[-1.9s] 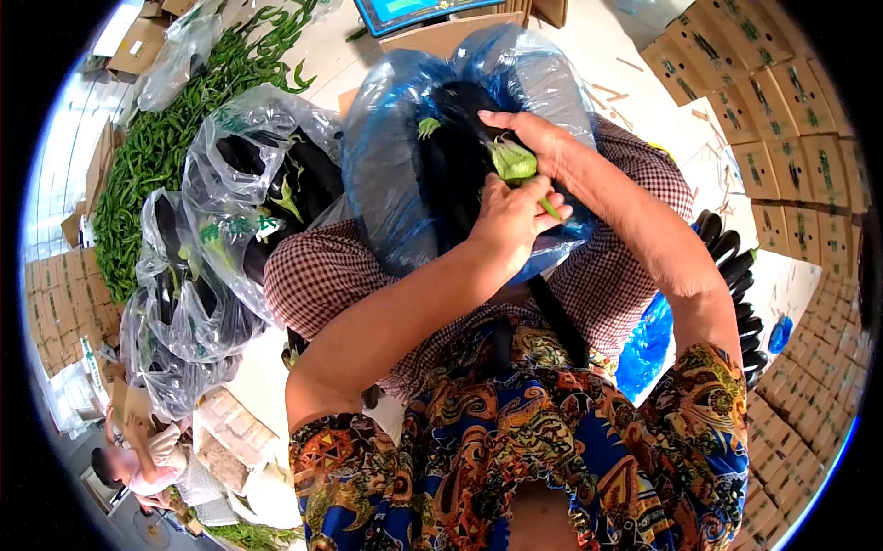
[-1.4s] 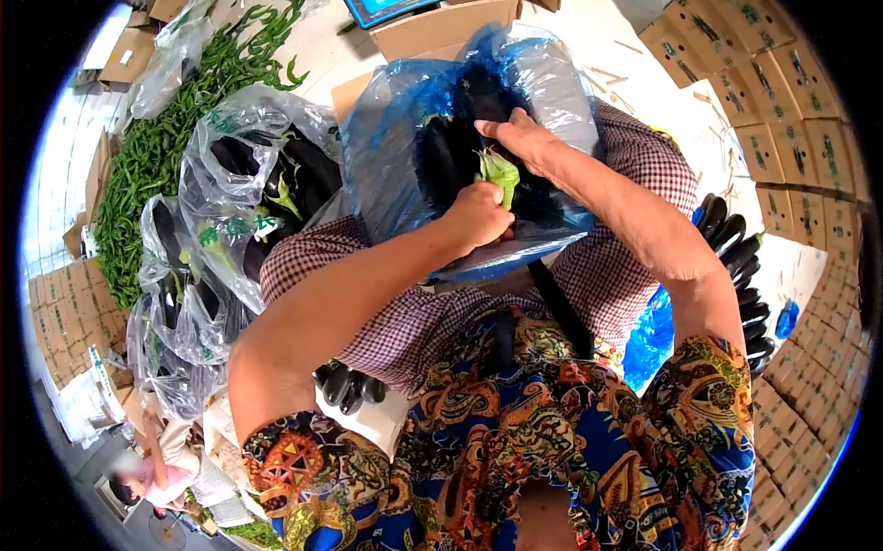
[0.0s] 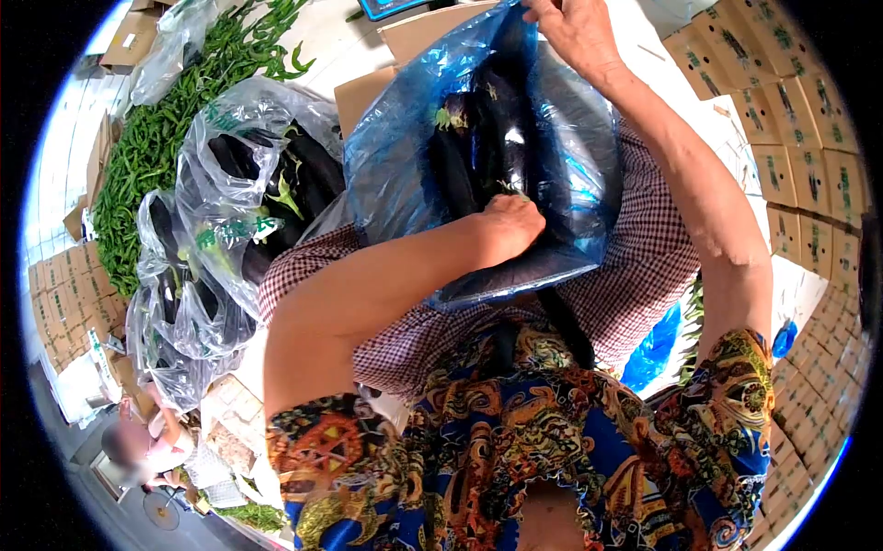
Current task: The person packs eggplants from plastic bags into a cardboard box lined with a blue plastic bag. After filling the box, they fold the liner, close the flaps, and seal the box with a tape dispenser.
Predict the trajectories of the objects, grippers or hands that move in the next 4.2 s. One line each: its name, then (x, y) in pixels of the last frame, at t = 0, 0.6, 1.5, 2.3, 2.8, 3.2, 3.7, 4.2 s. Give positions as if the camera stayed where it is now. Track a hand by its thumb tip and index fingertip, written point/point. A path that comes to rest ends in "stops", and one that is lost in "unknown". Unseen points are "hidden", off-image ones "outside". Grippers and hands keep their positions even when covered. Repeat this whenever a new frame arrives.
dark purple eggplant with green cap: (505, 135) (496, 118) stops
long eggplant with a scar near its cap: hidden hidden (229, 160) (212, 200) (299, 130) (726, 135) (723, 257) (728, 310)
clear plastic bag with green print: (262, 186) (262, 186) (254, 205) (231, 188) stops
blue plastic liner bag: (480, 158) (476, 160) (456, 153) (496, 143) stops
left hand: (520, 233)/(522, 229) (334, 116)/(327, 94) (177, 142)/(182, 130) (195, 228)/(201, 208) (304, 276)/(226, 156) (651, 273)/(676, 133) (581, 184)/(582, 154) (571, 167)/(557, 148)
right hand: outside (460, 129)/(465, 111) (340, 45)/(342, 29) (416, 180)/(406, 164) (386, 246)/(366, 119) (744, 188)/(702, 112) (719, 262)/(717, 248) (719, 317)/(714, 315)

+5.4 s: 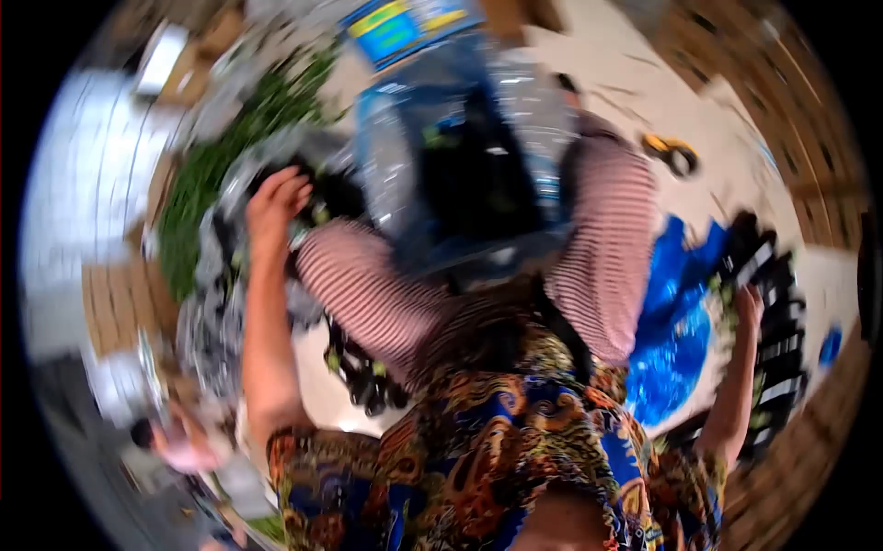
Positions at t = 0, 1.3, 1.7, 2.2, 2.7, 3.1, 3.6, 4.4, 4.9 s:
large glossy eggplant with scarred tip: hidden hidden hidden (278, 213) (337, 32) (584, 20) (694, 111) (778, 311) (783, 280)
clear plastic bag with green print: (283, 193) (301, 219) (313, 222) (300, 207) stops
left hand: (291, 180)/(295, 171) (239, 205)/(226, 200) (252, 234)/(236, 232) (259, 258)/(274, 225) (273, 99)/(374, 48) outside/(632, 10) (665, 69)/(701, 78) (563, 123)/(559, 112) (458, 155)/(459, 147)
right hand: (740, 284)/(738, 283) (400, 174)/(395, 158) (421, 179)/(413, 164) (416, 199)/(412, 186) (364, 197)/(363, 132) (559, 218)/(635, 138) (672, 238)/(707, 190) (762, 331)/(756, 334) (750, 315)/(753, 312)

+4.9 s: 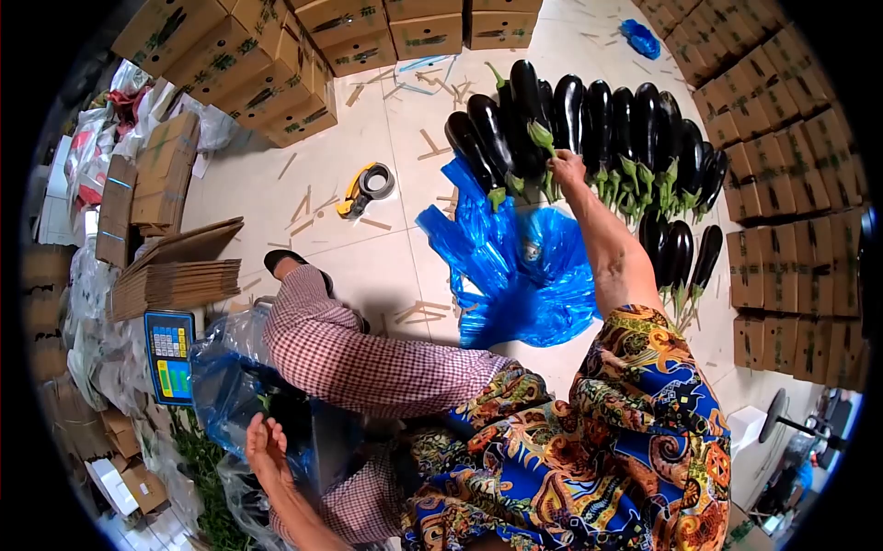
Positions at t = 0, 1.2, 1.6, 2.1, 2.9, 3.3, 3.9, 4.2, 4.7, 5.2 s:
thick straight eggplant with large green cap: hidden hidden hidden hidden (281, 515) (264, 521) (225, 482) (246, 423) (262, 409) (251, 422)
clear plastic bag with green print: (278, 499) (278, 499) (301, 492) (292, 505) (275, 510) stops
left hand: (256, 424)/(257, 414) (283, 517)/(279, 514) (334, 530)/(348, 521) (314, 547)/(307, 543) (282, 502)/(253, 510) (262, 528)/(254, 526) (237, 509)/(226, 484) (278, 454)/(261, 434) (300, 437)/(287, 418) (281, 442)/(277, 421)
right hand: (552, 159)/(552, 153) (503, 148)/(501, 147) (241, 306)/(247, 290) (247, 449)/(241, 442) (269, 459)/(264, 455) (264, 457)/(259, 451) (209, 477)/(220, 457) (233, 422)/(243, 408) (246, 411)/(259, 398) (230, 423)/(246, 413)

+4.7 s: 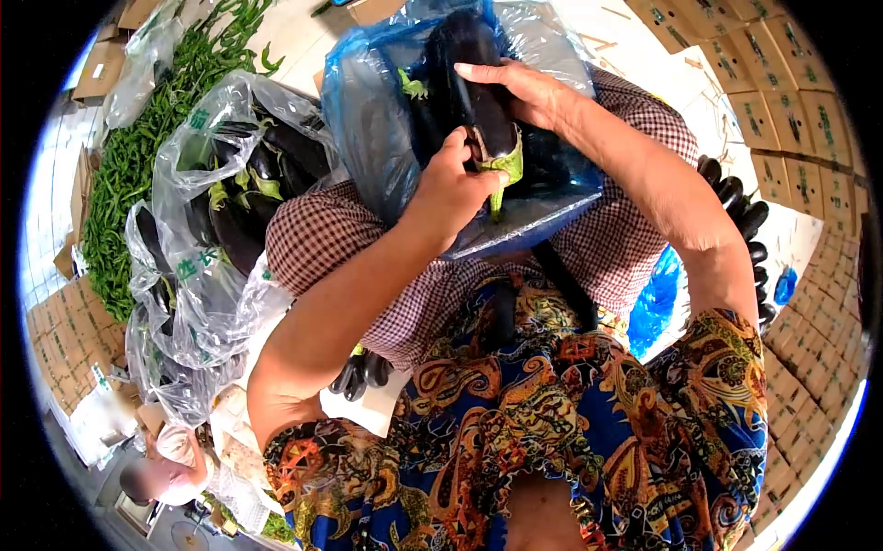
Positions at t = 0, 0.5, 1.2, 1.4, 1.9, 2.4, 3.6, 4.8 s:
thick straight eggplant with large green cap: (477, 94) (473, 88) (451, 94) (458, 87) (470, 78) (460, 100) (455, 126) (453, 125)
left hand: (503, 174)/(489, 136) (513, 156)/(483, 124) (459, 148)/(476, 138) (470, 153)/(481, 136) (492, 186)/(492, 152) (488, 192)/(469, 158) (420, 123)/(419, 98) (301, 103)/(307, 68)
right hand: (458, 69)/(455, 78) (464, 53)/(451, 70) (467, 82)/(459, 86) (473, 85)/(465, 95) (479, 91)/(483, 75) (444, 138)/(489, 68) (477, 185)/(483, 109) (519, 69)/(518, 43)

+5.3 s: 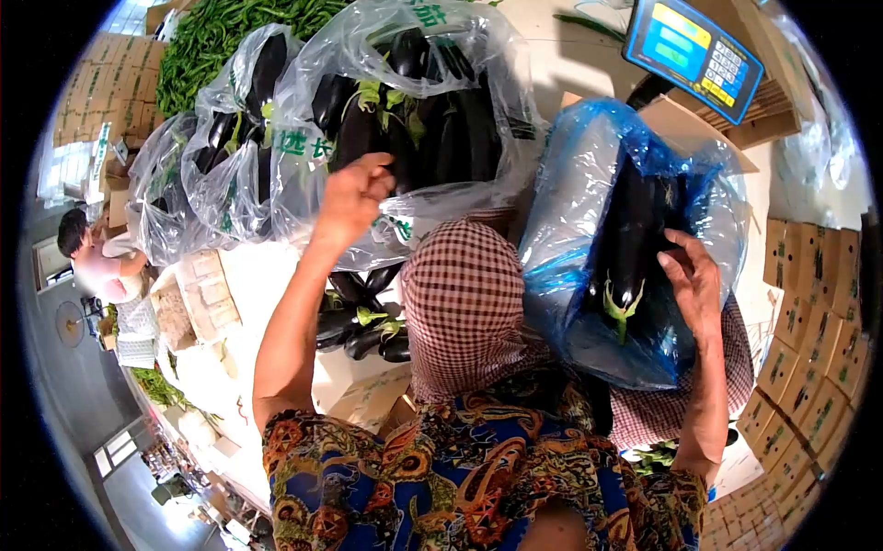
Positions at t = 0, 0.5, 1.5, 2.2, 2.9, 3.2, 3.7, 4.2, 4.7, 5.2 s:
curved eggplant with long brown scar: hidden hidden hidden (392, 44) (635, 70) (719, 159) (511, 202) (304, 331) (326, 309) (323, 303)
small eggplant with long thin stem: (384, 275) (384, 275) (384, 275) (384, 275) (384, 275) (384, 275) (384, 275) (384, 275) (384, 275) (402, 257)
clear plastic bag with green print: (411, 131) (407, 114) (416, 120) (418, 87) stops
left hand: (384, 182)/(386, 160) (410, 24)/(411, 14) (418, 57)/(402, 47) (407, 31)/(388, 14) (520, 18)/(559, 58) (621, 109)/(614, 65) (456, 93)/(443, 5) (309, 335)/(303, 300) (335, 308)/(338, 277) (401, 276)/(390, 260)
right hand: (664, 258)/(669, 235) (654, 239)/(656, 218) (653, 232)/(656, 210) (646, 232)/(656, 211) (661, 264)/(662, 237) (668, 271)/(671, 245) (664, 267)/(663, 247) (647, 261)/(646, 243) stops

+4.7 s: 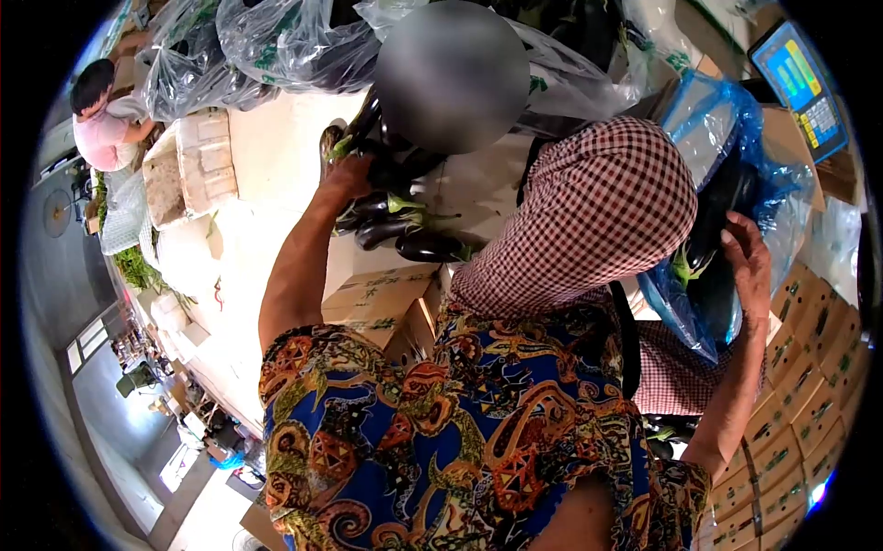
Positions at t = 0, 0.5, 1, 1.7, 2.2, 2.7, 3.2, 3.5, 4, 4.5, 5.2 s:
small eggplant with long thin stem: (421, 163) (451, 148) (406, 203) (781, 299) (717, 267) (734, 274) stops
left hand: (362, 185)/(374, 151) (446, 167)/(436, 148) (386, 198)/(415, 189) (794, 327)/(774, 271) (735, 268)/(737, 214) (745, 276)/(758, 252) (751, 116)/(751, 75) (732, 106)/(727, 55) (780, 157)/(789, 130) (714, 272)/(735, 270) (740, 225)/(757, 234)
right hand: (728, 236)/(729, 218) (728, 241)/(731, 218) (728, 245)/(727, 223) (760, 296)/(757, 285) (739, 284)/(742, 274) (784, 298)/(790, 288) (790, 282)/(798, 273) (784, 282)/(787, 273) (792, 273)/(799, 265) (754, 282)/(762, 269) (718, 317)/(726, 311)

